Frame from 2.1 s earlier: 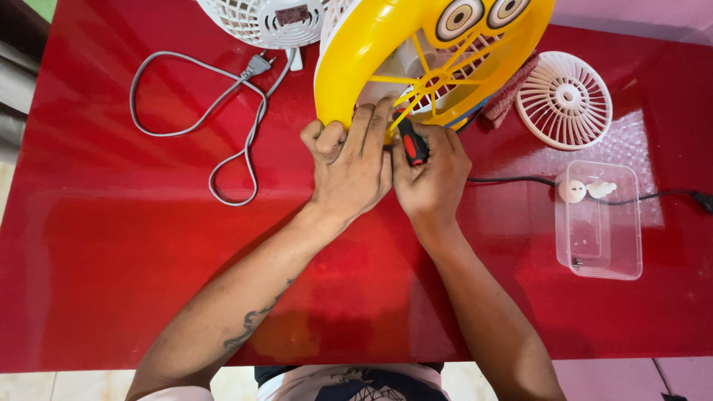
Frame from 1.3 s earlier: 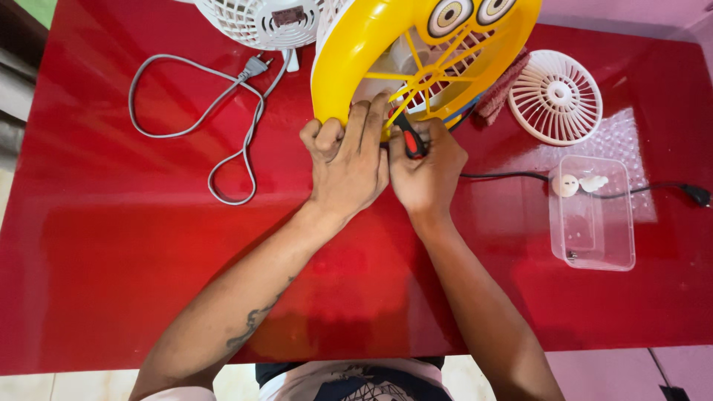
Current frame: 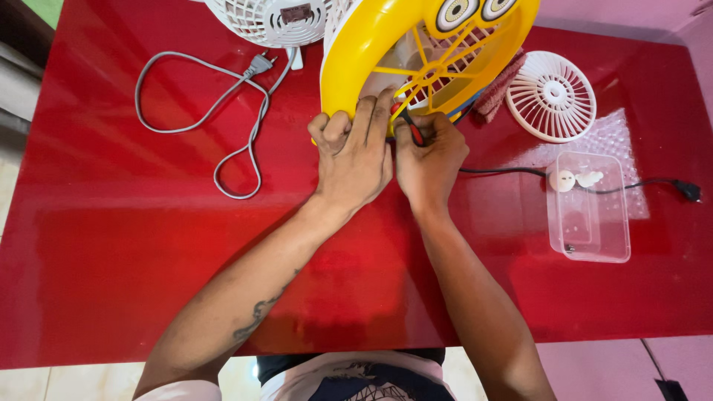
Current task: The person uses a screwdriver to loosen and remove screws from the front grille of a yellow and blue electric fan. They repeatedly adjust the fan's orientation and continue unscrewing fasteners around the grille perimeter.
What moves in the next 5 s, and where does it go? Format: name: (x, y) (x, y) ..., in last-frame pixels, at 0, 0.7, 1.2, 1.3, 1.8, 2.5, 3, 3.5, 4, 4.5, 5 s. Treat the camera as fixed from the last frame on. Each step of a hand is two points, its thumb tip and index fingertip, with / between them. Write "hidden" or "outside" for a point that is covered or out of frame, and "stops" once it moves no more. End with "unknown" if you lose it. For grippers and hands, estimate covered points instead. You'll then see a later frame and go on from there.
red and black screwdriver: (410, 127) (405, 124) (405, 127) (406, 127) (485, 210) (616, 253) (625, 250) (564, 225) (537, 220) (532, 218) (541, 213)
small dark screw: (569, 247) (569, 247) (569, 247) (569, 247) (569, 247) hidden hidden (559, 165) (513, 161) (522, 153) (506, 146)
left hand: (385, 135)/(389, 90) (384, 139)/(391, 88) (383, 140)/(392, 85) (388, 143)/(390, 86) (449, 203)/(480, 164) (591, 230)/(581, 230) (579, 222)/(580, 223) (536, 160)/(543, 160) (495, 157)/(504, 157) (506, 157)/(519, 152) (394, 156)/(405, 119)
right hand: (404, 122)/(412, 127) (409, 115)/(408, 125) (410, 113)/(407, 125) (411, 112)/(407, 119) (485, 221)/(480, 207) (617, 263)/(615, 251) (625, 260)/(622, 248) (564, 236)/(571, 223) (536, 228)/(542, 216) (532, 229)/(538, 215) (542, 225)/(546, 213)

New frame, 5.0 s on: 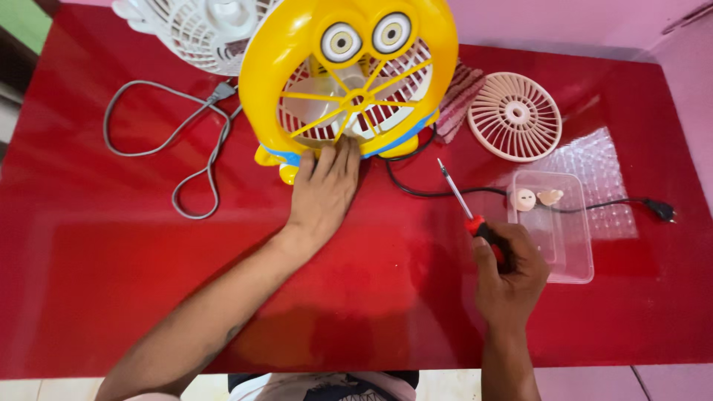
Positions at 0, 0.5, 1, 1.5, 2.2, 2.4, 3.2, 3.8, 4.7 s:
yellow and blue cartoon fan: (353, 89) (369, 112) (351, 127) (325, 106) (321, 106) (327, 115) (329, 113) (333, 120) (327, 115)
red and black screwdriver: (479, 228) (497, 207) (441, 167) (363, 152) (348, 165) (337, 162) (322, 150) (318, 138) (315, 141)
small dark screw: (440, 164) (389, 185) (343, 173) (314, 148) hidden hidden hidden hidden hidden
left hand: (340, 173)/(347, 137) (326, 190)/(347, 174) (307, 187)/(330, 179) (290, 199)/(330, 170) (312, 162)/(334, 130) (318, 156)/(340, 123) (310, 156)/(334, 89) (315, 150)/(332, 102) (336, 180)/(339, 150)
right hand: (480, 240)/(483, 228) (511, 221)/(520, 198) (463, 176)/(450, 146) (375, 164)/(365, 145) (355, 189)/(358, 164) (345, 177)/(343, 159) (332, 173)/(322, 165) (328, 167)/(310, 136) (323, 173)/(319, 141)

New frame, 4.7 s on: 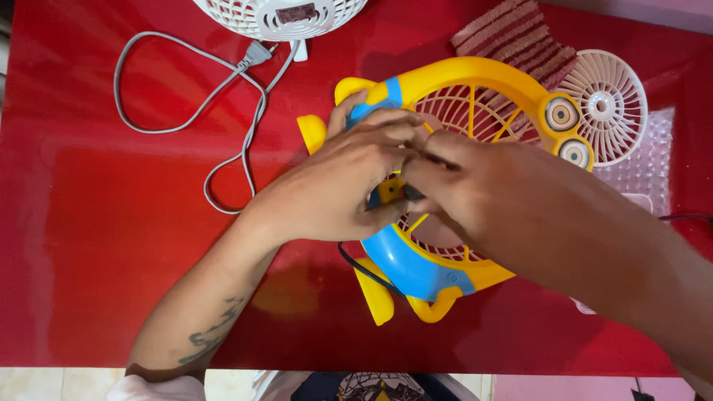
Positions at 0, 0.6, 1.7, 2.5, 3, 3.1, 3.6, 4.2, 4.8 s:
yellow and blue cartoon fan: (455, 180) (462, 187) (462, 182) (463, 175) (470, 173) (474, 160) (475, 147) stops
red and black screwdriver: (414, 189) (417, 190) (423, 183) (418, 198) (438, 196) (453, 194) (457, 192) (443, 189) (429, 185)
left hand: (418, 215)/(426, 178) (410, 209)/(437, 112) (415, 201)/(457, 79) (396, 141)/(388, 70) (408, 157)/(395, 72) (410, 150)/(400, 64) (403, 136)/(397, 49) (406, 133)/(394, 48) (405, 134)/(391, 44)
right hand: (427, 239)/(419, 188) (424, 243)/(412, 178) (444, 236)/(416, 161) (436, 232)/(418, 193) (482, 227)/(454, 201) (497, 227)/(465, 190) (479, 228)/(465, 186) (465, 225)/(458, 191) (455, 223)/(442, 184)

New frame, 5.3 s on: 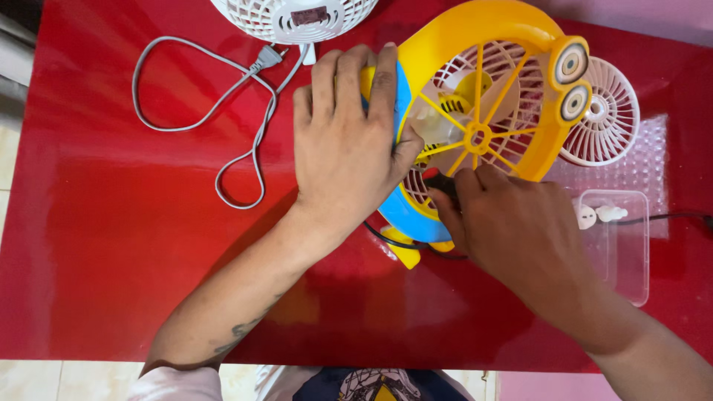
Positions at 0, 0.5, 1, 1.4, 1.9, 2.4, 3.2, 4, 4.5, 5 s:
left hand: (404, 132)/(385, 48) (409, 141)/(377, 57) (408, 138)/(372, 54) (412, 139)/(377, 52) (411, 140)/(374, 54) (414, 137)/(377, 52) (420, 128)/(376, 47) (419, 135)/(380, 49) stops
right hand: (434, 198)/(470, 190) (446, 211)/(452, 190) (440, 209)/(451, 166) (434, 196)/(456, 189) (450, 202)/(441, 179) (432, 195)/(461, 172) (430, 208)/(455, 184) (445, 218)/(444, 178) (434, 197)/(466, 193) (456, 199)/(451, 175)

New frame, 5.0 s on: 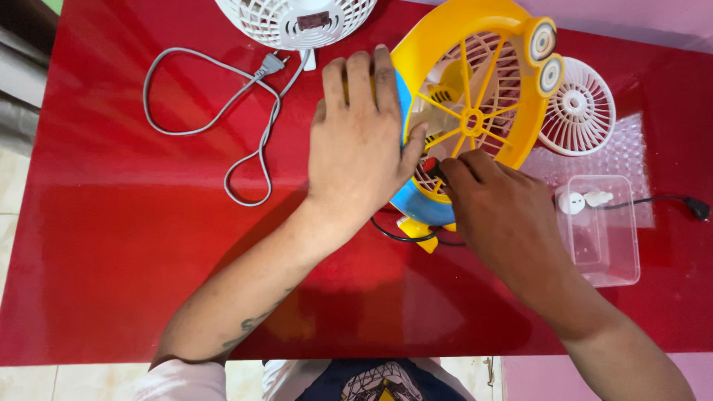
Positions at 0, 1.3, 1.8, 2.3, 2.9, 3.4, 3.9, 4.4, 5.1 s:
yellow and blue cartoon fan: (463, 118) (464, 119) (465, 116) (472, 121) (470, 122) (452, 123) (446, 120) (443, 115) (439, 113)
red and black screwdriver: (435, 168) (432, 171) (434, 165) (437, 170) (452, 178) (439, 164) stops
left hand: (418, 131)/(376, 50) (420, 130)/(378, 48) (423, 127)/(379, 45) (419, 136)/(385, 59) (406, 185)/(343, 152) (404, 182)/(354, 169) (399, 201)/(406, 166) (404, 186)/(404, 164) (395, 190)/(398, 162)
right hand: (450, 189)/(444, 166) (450, 199)/(438, 169) (434, 171)/(457, 176) (443, 192)/(450, 170) (445, 198)/(464, 176) (439, 168)/(444, 171) (434, 178)/(452, 168) (429, 177)/(443, 177) (430, 182)/(448, 169)

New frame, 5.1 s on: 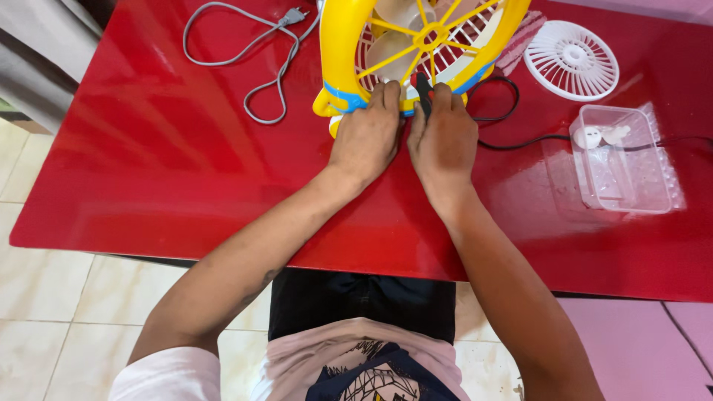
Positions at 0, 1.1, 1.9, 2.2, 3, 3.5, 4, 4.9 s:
left hand: (387, 124)/(388, 90) (387, 128)/(391, 92) (391, 128)/(392, 91) (401, 120)/(393, 88) (396, 123)/(393, 89) (396, 119)/(393, 90) (391, 126)/(391, 93) (396, 132)/(393, 91)
right hand: (418, 105)/(434, 92) (417, 91)/(430, 103) (418, 104)/(432, 107) (416, 100)/(439, 85) (417, 99)/(434, 94) (414, 103)/(429, 90) (422, 94)/(434, 99) (413, 91)/(425, 98)

